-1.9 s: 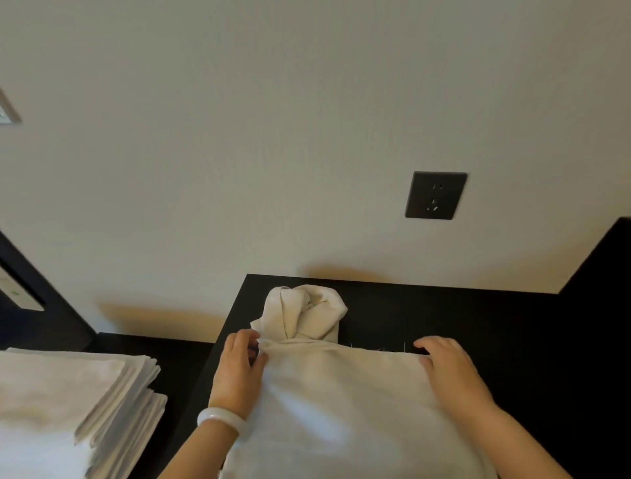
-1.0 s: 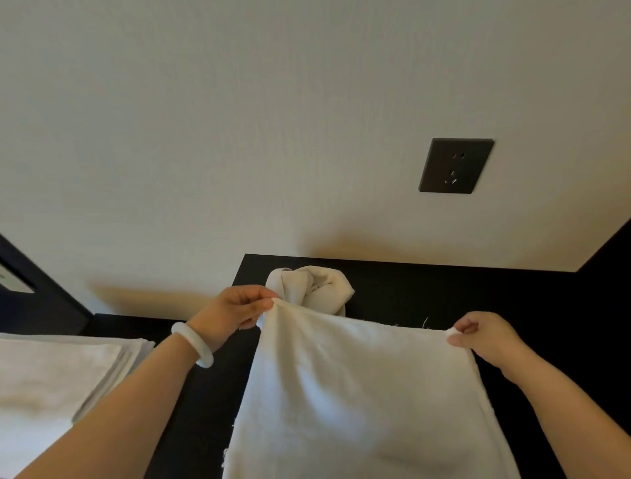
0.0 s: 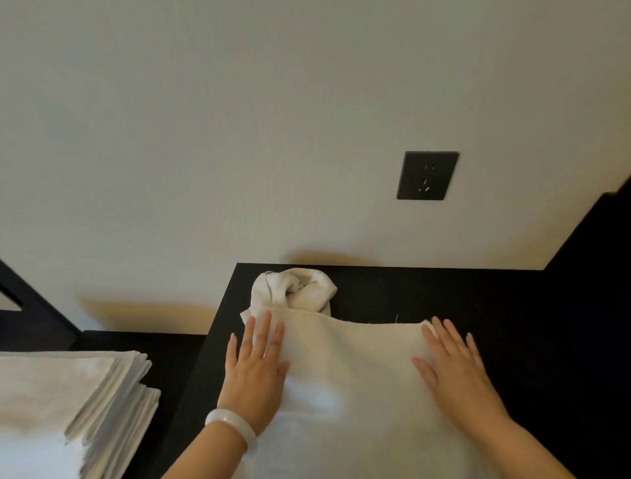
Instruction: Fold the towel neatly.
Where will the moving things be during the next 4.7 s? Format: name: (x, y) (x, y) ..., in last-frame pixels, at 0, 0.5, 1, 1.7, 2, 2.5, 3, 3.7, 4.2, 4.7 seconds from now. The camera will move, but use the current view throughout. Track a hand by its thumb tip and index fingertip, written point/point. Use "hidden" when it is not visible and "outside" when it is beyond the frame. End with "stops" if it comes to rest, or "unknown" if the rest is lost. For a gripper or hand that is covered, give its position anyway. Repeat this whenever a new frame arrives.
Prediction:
white towel with frayed edges: (355, 393) (357, 444) (355, 443) (357, 380) (356, 382) (347, 374) (348, 374) (348, 374) (353, 376) (309, 377)
left hand: (284, 352)/(275, 319) outside outside (258, 337)/(259, 343) (262, 339)/(263, 343) (260, 330)/(252, 321) (309, 360)/(295, 329) (289, 377)/(270, 336) (263, 367)/(249, 372) (203, 362)/(212, 351)
right hand: (415, 352)/(427, 317) outside outside (450, 339)/(446, 325) (432, 349)/(432, 341) (427, 332)/(436, 316) (393, 347)/(397, 314) (410, 355)/(420, 321) (431, 359)/(449, 367) (369, 342)/(380, 313)

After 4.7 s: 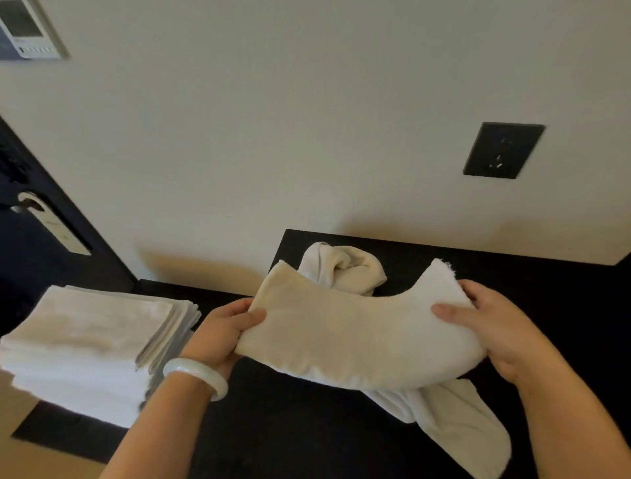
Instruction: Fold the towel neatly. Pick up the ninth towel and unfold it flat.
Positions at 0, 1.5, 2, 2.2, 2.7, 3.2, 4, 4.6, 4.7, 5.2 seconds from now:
white towel with frayed edges: (361, 338) (51, 316) (175, 293) stops
white hand towel: (399, 397) (399, 397) (399, 397) (399, 397) (399, 397) (373, 334) (437, 291) (420, 306) (426, 304) (418, 300)
left hand: (264, 311)/(271, 303) (21, 314)/(29, 316) (76, 330)/(80, 303) (82, 338)/(87, 311) (103, 305)/(147, 282) (324, 300)/(309, 263) (296, 288)/(293, 289) (366, 277)/(358, 274) (369, 262)/(366, 268) (372, 264)/(364, 256)
right hand: (427, 311)/(438, 286) (147, 317)/(151, 311) (105, 338)/(124, 306) (109, 343)/(130, 315) (166, 305)/(194, 273) (363, 353)/(380, 330) (544, 281)/(528, 277) (483, 326)/(482, 329) (501, 294)/(498, 296) (462, 270)/(462, 270)

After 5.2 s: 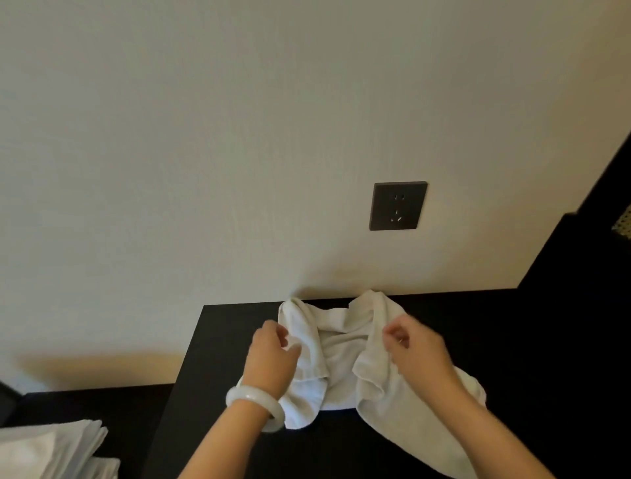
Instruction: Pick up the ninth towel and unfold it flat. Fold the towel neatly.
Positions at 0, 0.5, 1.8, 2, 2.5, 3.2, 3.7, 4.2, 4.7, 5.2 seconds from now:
white hand towel: (355, 363) (346, 363) (364, 387) (387, 398) (413, 424) (360, 246) (328, 295) (346, 240) (337, 397) (343, 415)
left hand: (295, 341)/(286, 332) (298, 362)/(290, 364) (344, 377)/(376, 375) (324, 366)/(339, 359) (296, 375)/(291, 383) (226, 160)/(247, 164) (148, 159)/(142, 181) (155, 171)/(172, 171) outside (221, 477)/(239, 429)
right hand: (386, 333)/(385, 334) (361, 363)/(366, 351) (383, 379)/(379, 378) (447, 358)/(436, 335) (506, 361)/(503, 350) (555, 195)/(563, 186) (553, 193)/(552, 183) (536, 200)/(537, 187) outside (411, 442)/(413, 406)

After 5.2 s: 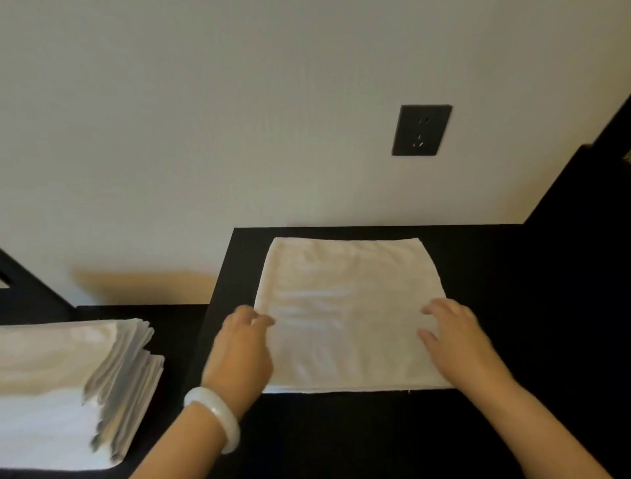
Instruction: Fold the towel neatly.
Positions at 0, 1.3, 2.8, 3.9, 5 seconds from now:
white hand towel: (349, 312) (349, 312) (349, 312) (361, 362) (352, 349)
left hand: (264, 336)/(276, 307) (300, 255)/(293, 240) (300, 443)/(317, 387) (264, 315)/(267, 319) (319, 329)/(310, 313)
right hand: (417, 322)/(421, 299) (347, 261)/(355, 254) (418, 435)/(403, 383) (438, 325)/(435, 323) (367, 315)/(371, 304)

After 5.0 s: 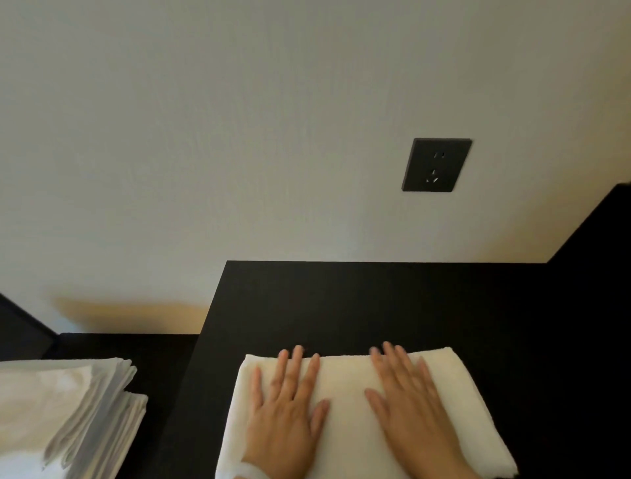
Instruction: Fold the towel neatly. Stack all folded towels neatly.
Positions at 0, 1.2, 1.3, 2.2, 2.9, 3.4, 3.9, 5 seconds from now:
white hand towel: (355, 420) (356, 424) (352, 425) (364, 397) (117, 432) outside outside outside
left hand: (317, 394)/(306, 368) (266, 396)/(233, 358) (256, 403)/(223, 370) (260, 337)/(272, 332) outside outside outside outside
right hand: (372, 380)/(377, 360) (458, 397)/(472, 374) (457, 403)/(475, 386) (451, 338)/(450, 323) (253, 338)/(261, 309) outside outside (60, 381)/(74, 375)

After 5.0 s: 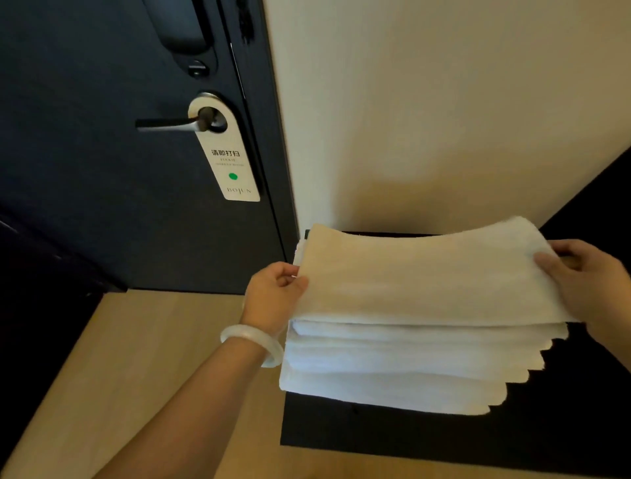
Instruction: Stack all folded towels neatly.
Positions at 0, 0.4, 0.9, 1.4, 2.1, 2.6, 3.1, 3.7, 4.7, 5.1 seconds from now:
white hand towel: (424, 279) (421, 288) (420, 295) (420, 295) (420, 295) (420, 295) (423, 319) (419, 306) (419, 306) (400, 318)
left hand: (304, 278)/(304, 276) (307, 293)/(305, 286) (356, 283)/(346, 246) (356, 300)/(345, 259) (351, 293)/(346, 258) (330, 309)/(325, 277) (300, 329)/(300, 309) (293, 323)/(291, 315) (285, 322)/(286, 320) (278, 334)/(287, 325)
right hand: (534, 251)/(535, 246) (522, 285)/(524, 268) (390, 305)/(403, 275) (384, 305)/(395, 274) (378, 295)/(384, 259) (385, 295)/(390, 260) (321, 325)/(317, 298) (307, 337)/(301, 298) (302, 338)/(291, 301) (289, 342)/(276, 321)

